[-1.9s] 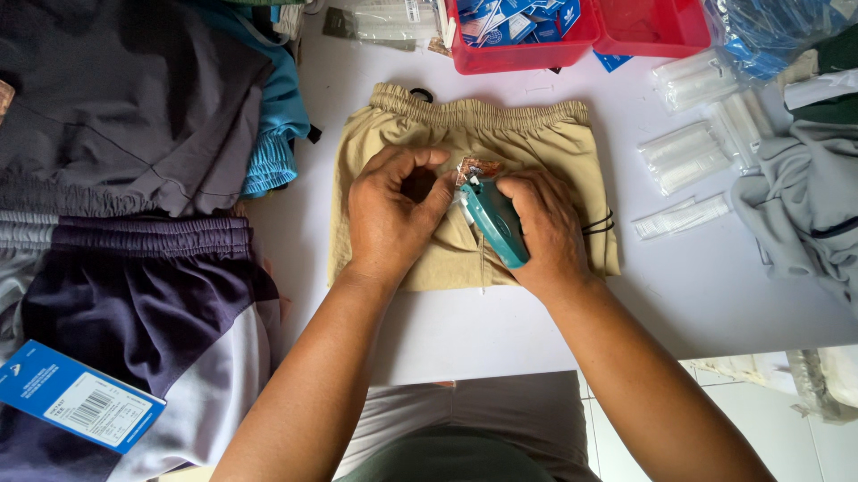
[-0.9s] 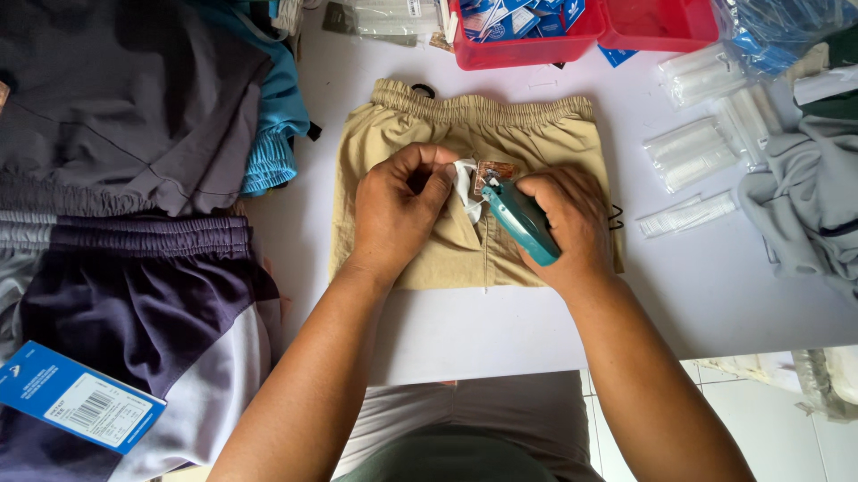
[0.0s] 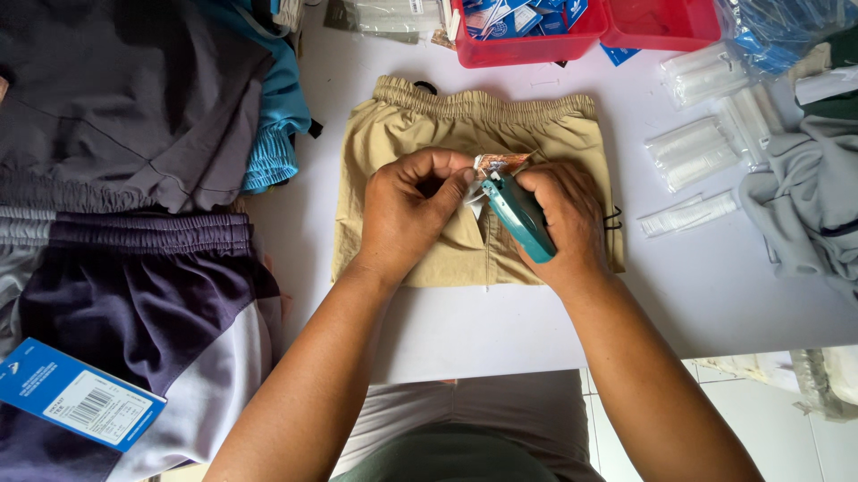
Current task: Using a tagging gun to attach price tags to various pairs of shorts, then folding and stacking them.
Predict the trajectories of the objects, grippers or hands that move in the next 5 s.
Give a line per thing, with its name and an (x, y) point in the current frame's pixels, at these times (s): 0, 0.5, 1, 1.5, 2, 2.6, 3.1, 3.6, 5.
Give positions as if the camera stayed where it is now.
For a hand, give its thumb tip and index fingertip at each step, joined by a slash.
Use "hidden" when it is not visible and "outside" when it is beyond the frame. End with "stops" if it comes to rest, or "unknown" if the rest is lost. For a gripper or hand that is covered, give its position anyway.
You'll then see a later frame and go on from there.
left hand: (475, 176)/(474, 168) (474, 178)/(472, 154) (470, 180)/(453, 135) (474, 181)/(463, 184) (465, 179)/(462, 157) (468, 202)/(494, 165) (462, 160)/(479, 151) (489, 180)/(490, 165) (489, 194)/(492, 171)
right hand: (510, 198)/(513, 187) (507, 196)/(512, 187) (507, 196)/(510, 183) (505, 195)/(511, 187) (507, 194)/(510, 177) (513, 198)/(510, 178) (514, 196)/(512, 179) (507, 197)/(503, 182) (493, 208)/(511, 206)

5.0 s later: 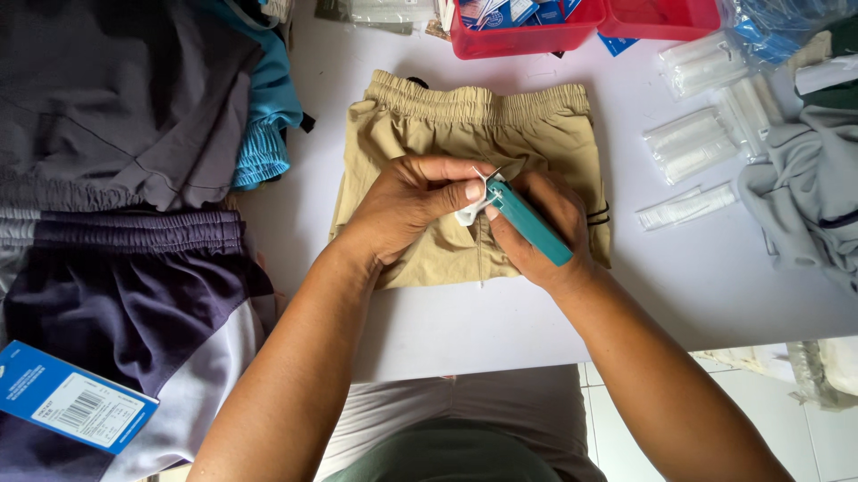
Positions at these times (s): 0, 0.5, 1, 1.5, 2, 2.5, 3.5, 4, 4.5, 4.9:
khaki shorts: (471, 185) (471, 185) (471, 185) (471, 185) (470, 190) (475, 206) (463, 211) (467, 206) (462, 201) (458, 201)
teal tagging gun: (528, 221) (529, 214) (549, 206) (651, 130) (659, 145) stops
orange price tag: (501, 170) (494, 167) (462, 162) (472, 166) (483, 175) (483, 175) (490, 193) (509, 262) (492, 251) (508, 251)
left hand: (485, 188)/(489, 165) (484, 185)/(488, 160) (462, 163)/(461, 155) (453, 159)/(451, 137) (371, 236)/(308, 175) (361, 230)/(356, 183) (453, 234)/(438, 213) (452, 226)/(443, 202) (444, 215)/(450, 196) (444, 228)/(472, 199)
right hand: (490, 202)/(508, 200) (488, 192)/(501, 183) (524, 185)/(534, 175) (635, 170)/(682, 121) (581, 166)/(607, 168) (565, 204)/(579, 177) (487, 197)/(480, 176) (491, 246)/(459, 199) (467, 229)/(448, 190) (496, 226)/(483, 196)

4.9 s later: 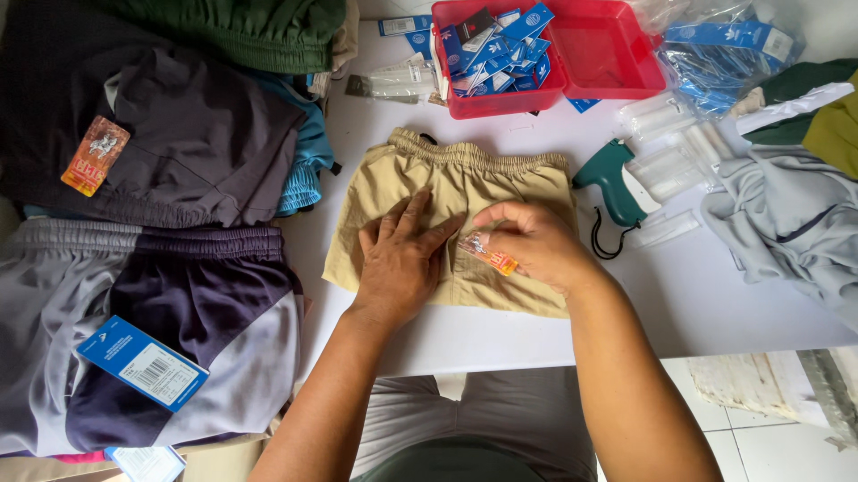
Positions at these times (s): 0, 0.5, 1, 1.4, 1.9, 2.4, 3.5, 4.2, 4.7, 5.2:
orange price tag: (488, 253) (464, 260) stops
left hand: (440, 242)/(462, 219) (452, 275)/(454, 202) (436, 242)/(426, 199) (431, 216)/(430, 184) (460, 208)/(435, 164) (454, 208)/(456, 153) (460, 231)/(440, 176) (452, 249)/(425, 205) (463, 255)/(425, 208) (388, 196)/(359, 196)
right hand: (483, 241)/(473, 219) (470, 227)/(460, 211) (439, 236)/(448, 186) (477, 207)/(495, 162) (465, 211)/(491, 167) (453, 219)/(457, 180) (467, 236)/(491, 186) (455, 259)/(491, 197) (476, 257)/(511, 207) (529, 211)/(554, 202)

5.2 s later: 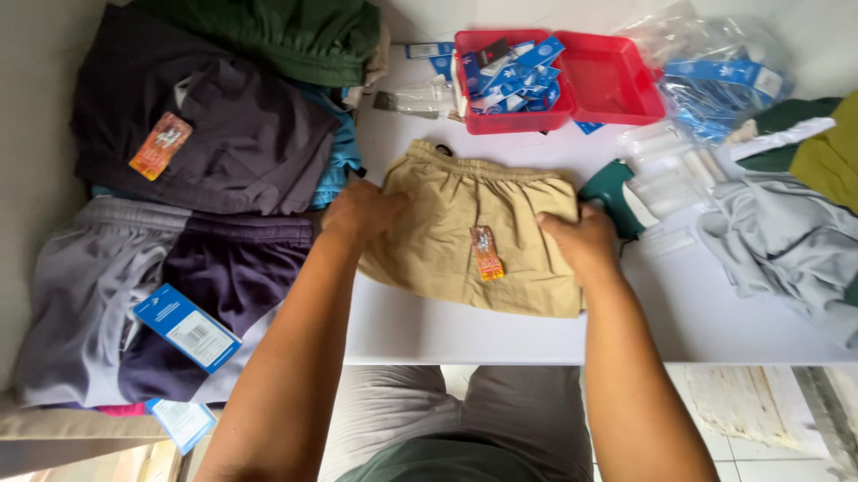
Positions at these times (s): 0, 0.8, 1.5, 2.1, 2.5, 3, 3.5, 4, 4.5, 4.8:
khaki shorts: (472, 234) (404, 262) (209, 282) (234, 280) stops
left hand: (408, 198)/(381, 199) (306, 226)/(292, 188) (70, 244)/(21, 184) (174, 244)/(113, 203) (176, 243)/(109, 203) (178, 236)/(114, 196) (175, 238)/(113, 199) (194, 225)/(148, 177) (325, 224)/(331, 180) (561, 239)/(568, 229)
right hand: (536, 220)/(560, 214) (488, 247)/(497, 224) (264, 263)/(306, 198) (184, 324)/(158, 246) (183, 324)/(171, 245) (184, 363)/(173, 256) (183, 363)/(172, 256) (280, 310)/(287, 223) (459, 250)/(467, 225) (596, 211)/(599, 200)

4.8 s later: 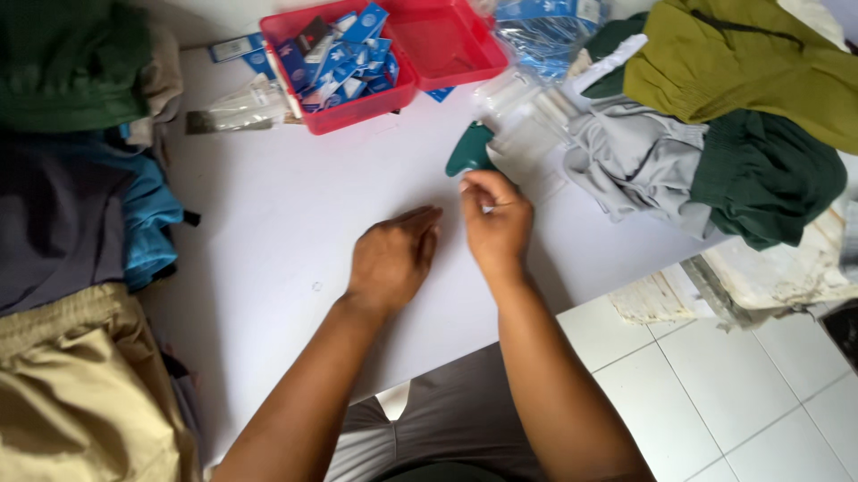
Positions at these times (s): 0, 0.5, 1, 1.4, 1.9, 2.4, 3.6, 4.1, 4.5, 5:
olive green shorts: (737, 70) (737, 70) (737, 70) (750, 51) (545, 202) (384, 221) (351, 280) (338, 286) (323, 289) (241, 256)
left hand: (436, 232)/(441, 218) (473, 222)/(477, 212) (462, 231)/(474, 217) (459, 222)/(468, 207) (461, 223)/(458, 181) (217, 145)/(276, 143) (264, 276)/(203, 256) (247, 302)/(208, 293) (253, 325)/(205, 295) (273, 271)/(288, 310)
right hand: (464, 188)/(463, 178) (581, 156)/(594, 160) (716, 98)/(654, 104) (658, 92)/(657, 85) (451, 244)/(459, 217) (477, 303)/(466, 292) (407, 314)/(397, 297) (366, 242)/(359, 205) (364, 216)/(383, 200) (396, 167)/(386, 158)

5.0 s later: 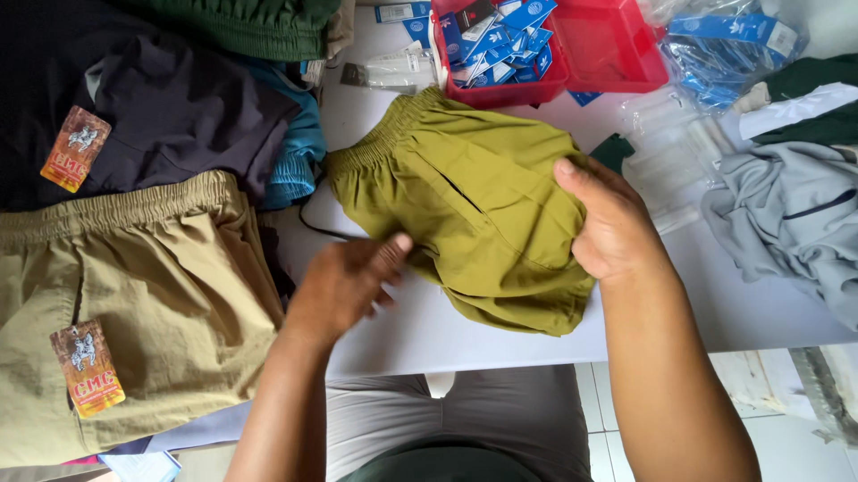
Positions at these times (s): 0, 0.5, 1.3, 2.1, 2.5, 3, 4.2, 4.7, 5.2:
olive green shorts: (469, 208) (534, 231) (457, 198) (458, 186) (439, 157) (454, 253) (455, 221) (456, 223) (483, 197)
left hand: (407, 229)/(401, 270) (426, 208)/(427, 181) (369, 190)/(325, 150) (322, 120)/(263, 69) (330, 185)/(296, 142) (362, 251)/(323, 173) (350, 201)/(326, 169) (376, 167)/(344, 150) (373, 118)/(358, 86)
right hand: (555, 162)/(545, 151) (672, 186)/(644, 109) (531, 198)/(548, 165) (603, 121)/(621, 85) (580, 173)/(584, 122) (564, 276)/(556, 174) (549, 229)/(559, 182) (512, 156)/(532, 156) (578, 145)/(608, 123)

